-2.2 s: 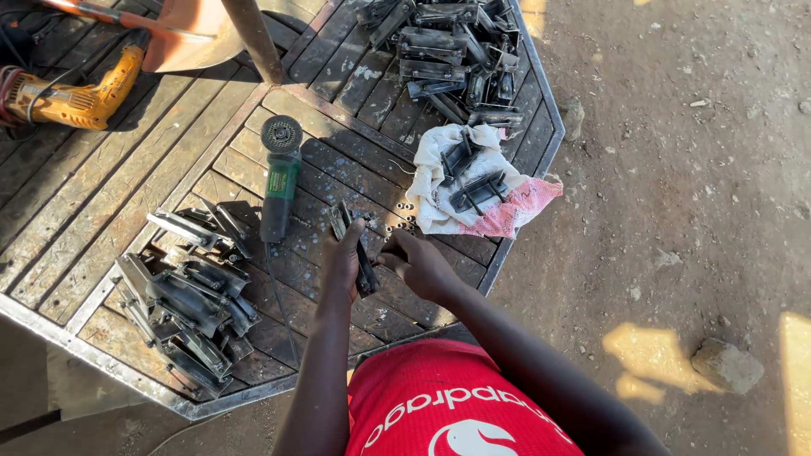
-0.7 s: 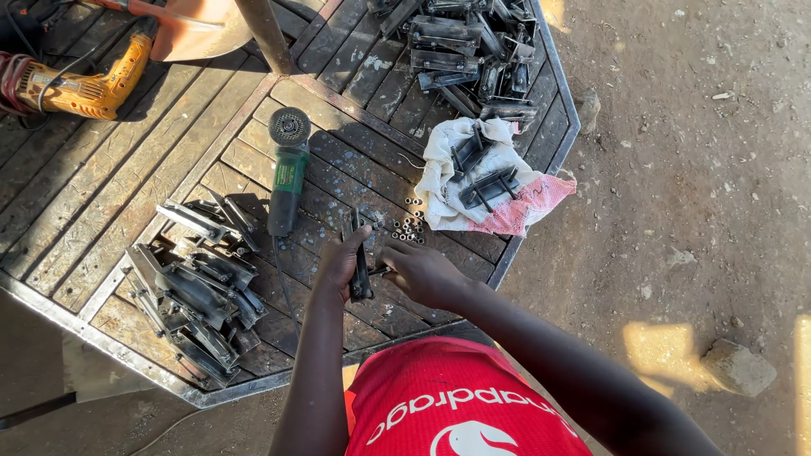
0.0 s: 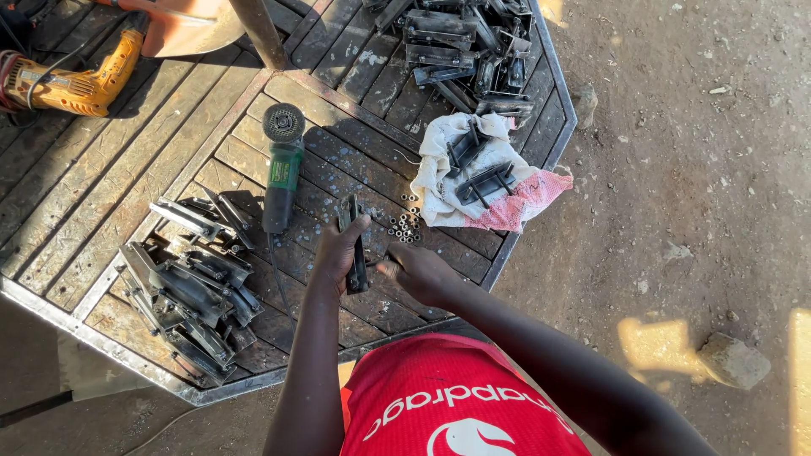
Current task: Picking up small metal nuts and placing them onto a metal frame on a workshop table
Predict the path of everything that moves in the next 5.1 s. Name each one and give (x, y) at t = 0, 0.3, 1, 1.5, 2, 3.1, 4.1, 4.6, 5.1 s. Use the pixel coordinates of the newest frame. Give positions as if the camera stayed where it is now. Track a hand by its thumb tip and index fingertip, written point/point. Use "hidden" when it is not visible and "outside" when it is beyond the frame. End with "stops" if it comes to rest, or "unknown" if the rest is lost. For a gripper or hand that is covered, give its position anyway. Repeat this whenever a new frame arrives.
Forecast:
black metal bracket with threaded studs: (354, 246) (350, 244) (354, 246) (359, 242) (357, 244) (362, 242) (358, 236) (358, 232) (367, 232)
small metal nut: (379, 263) (379, 261) (384, 261) (390, 259) (390, 257) (392, 257) (400, 250) (393, 245) (397, 251)
left hand: (370, 216)/(355, 221) (366, 211)/(347, 214) (369, 216)/(350, 221) (381, 210)/(352, 211) (374, 213)/(350, 220) (375, 210)/(357, 215) (327, 209)/(344, 205) (328, 205)/(343, 198) (338, 202)/(355, 198)
right hand: (378, 263)/(391, 268) (382, 251)/(382, 268) (385, 251)/(394, 276) (389, 250)/(398, 275) (387, 252)/(388, 257) (391, 258)/(393, 245) (396, 256)/(396, 253) (392, 238)/(385, 248) (394, 251)/(393, 256)

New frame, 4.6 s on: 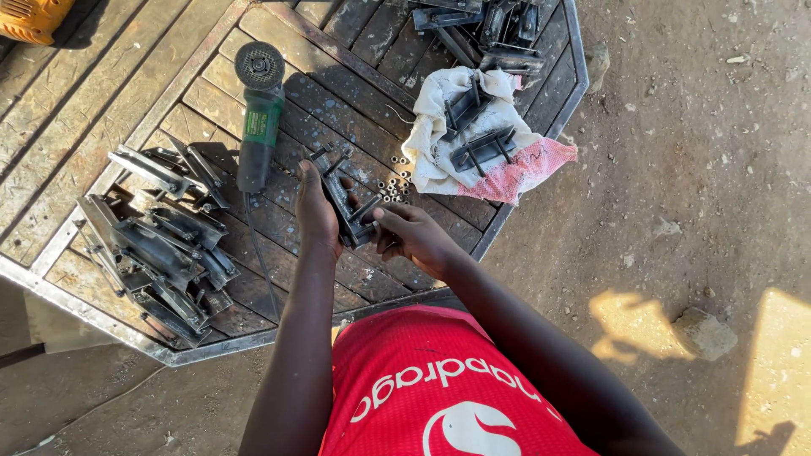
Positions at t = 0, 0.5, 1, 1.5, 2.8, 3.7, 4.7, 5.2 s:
black metal bracket with threaded studs: (340, 200) (349, 200) (348, 200) (342, 198) (353, 198) (367, 210) (381, 219) (381, 220)
small metal nut: (376, 218) (381, 224) (384, 230) (379, 228) (389, 221) hidden (415, 180) (414, 180)
left hand: (306, 169)/(324, 160) (317, 166)/(337, 161) (314, 167)/(335, 162) (308, 167)/(330, 157) (324, 164)/(347, 160) (348, 166)/(371, 168) (389, 178)/(401, 181) (390, 182)/(403, 186)
right hand: (375, 211)/(368, 220) (378, 224)/(376, 229) (384, 232)/(372, 226) (378, 231)/(376, 217) (388, 216)/(384, 225) (420, 186)/(421, 188) (422, 172)/(417, 184) (413, 174)/(412, 188)

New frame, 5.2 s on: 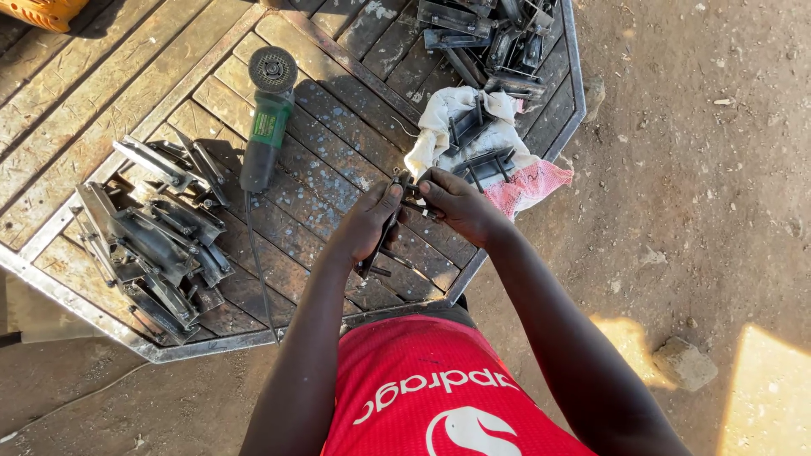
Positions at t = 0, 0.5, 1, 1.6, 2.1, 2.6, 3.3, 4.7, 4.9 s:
left hand: (396, 189)/(407, 195) (396, 186)/(405, 196) (397, 186)/(406, 191) (394, 180)/(404, 185) (390, 181)/(399, 180) (388, 180)/(401, 185) stops
right hand: (419, 183)/(417, 196) (412, 186)/(414, 188) (415, 192)/(418, 179) (416, 177)/(412, 186) (415, 190)/(414, 173) (420, 178)/(412, 177) (420, 174)/(415, 182) (417, 185)/(416, 174) (420, 176)/(417, 187)

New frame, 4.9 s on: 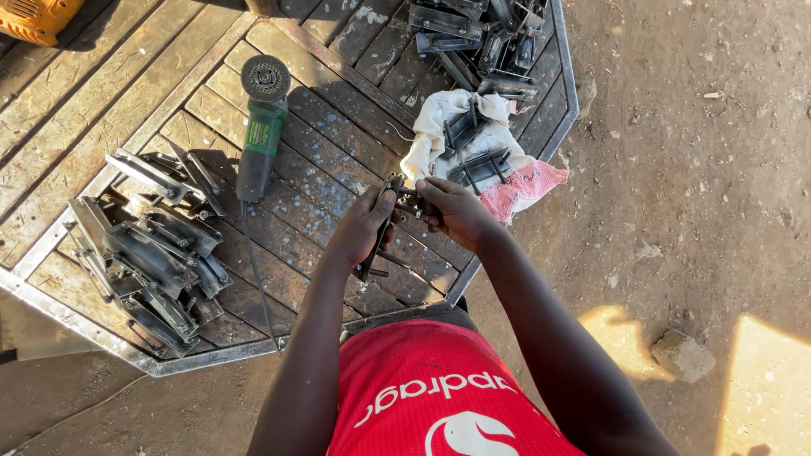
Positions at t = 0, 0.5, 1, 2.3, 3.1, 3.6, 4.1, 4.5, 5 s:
small metal nut: (418, 191) (422, 193) (423, 194) (409, 206) (407, 197) (412, 196) (409, 199) stops
left hand: (391, 193)/(400, 196) (394, 195)/(402, 197) (398, 195)/(405, 195) (386, 186)/(384, 189) (376, 175)/(381, 193) (377, 176)/(381, 187) (386, 181)/(385, 190) (383, 179)/(378, 182) (379, 182)/(378, 190)
right hand: (418, 182)/(414, 193) (423, 184)/(419, 183) (424, 189)/(423, 191) (401, 210)/(409, 203) (403, 200)/(414, 183) (415, 204)/(405, 190) (411, 189)/(421, 192) (405, 202)/(410, 203) (401, 207)/(403, 199)

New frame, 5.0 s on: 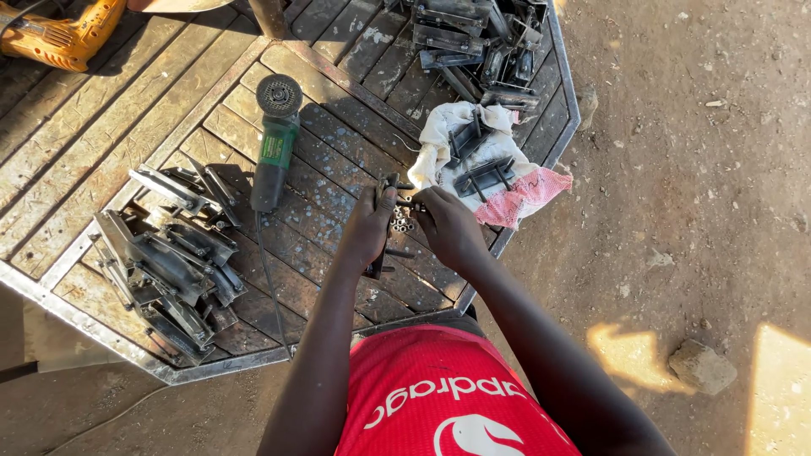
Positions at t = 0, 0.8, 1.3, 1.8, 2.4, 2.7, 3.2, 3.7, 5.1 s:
right hand: (411, 209)/(413, 202) (412, 213)/(422, 206) (415, 201)/(421, 203) (413, 204)/(421, 213) (413, 213)/(415, 205) (414, 211)/(417, 210) (405, 212)/(414, 199) (417, 203)/(419, 219) (425, 202)/(420, 228)

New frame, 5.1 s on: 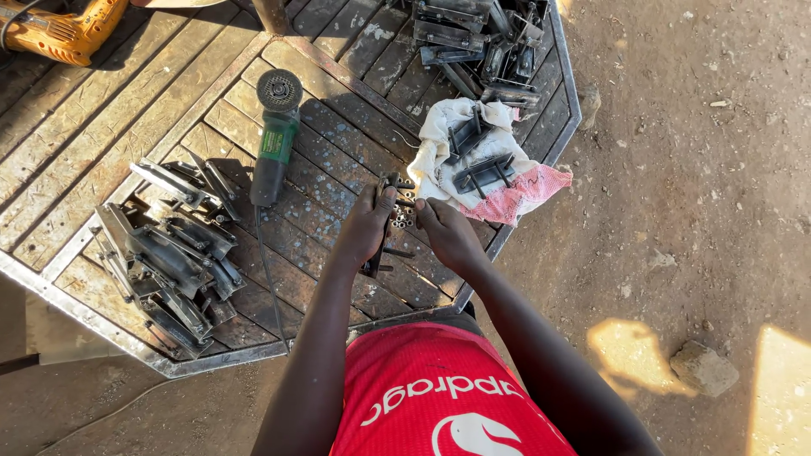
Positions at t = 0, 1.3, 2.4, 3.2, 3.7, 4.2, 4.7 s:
black metal bracket with threaded studs: (380, 228) (377, 228) (380, 229) (380, 226) (359, 236) (150, 206) (169, 171)
left hand: (393, 188)/(389, 189) (386, 188)/(387, 194) (390, 189)/(389, 197) (393, 184)/(391, 191) (338, 197)/(358, 206) (182, 191)/(123, 199) (378, 214)/(364, 216)
right hand: (422, 196)/(417, 222) (409, 204)/(414, 203) (412, 212)/(420, 203) (426, 198)/(423, 210) (387, 240)/(389, 245) (380, 222)/(383, 231) (391, 189)/(404, 191)

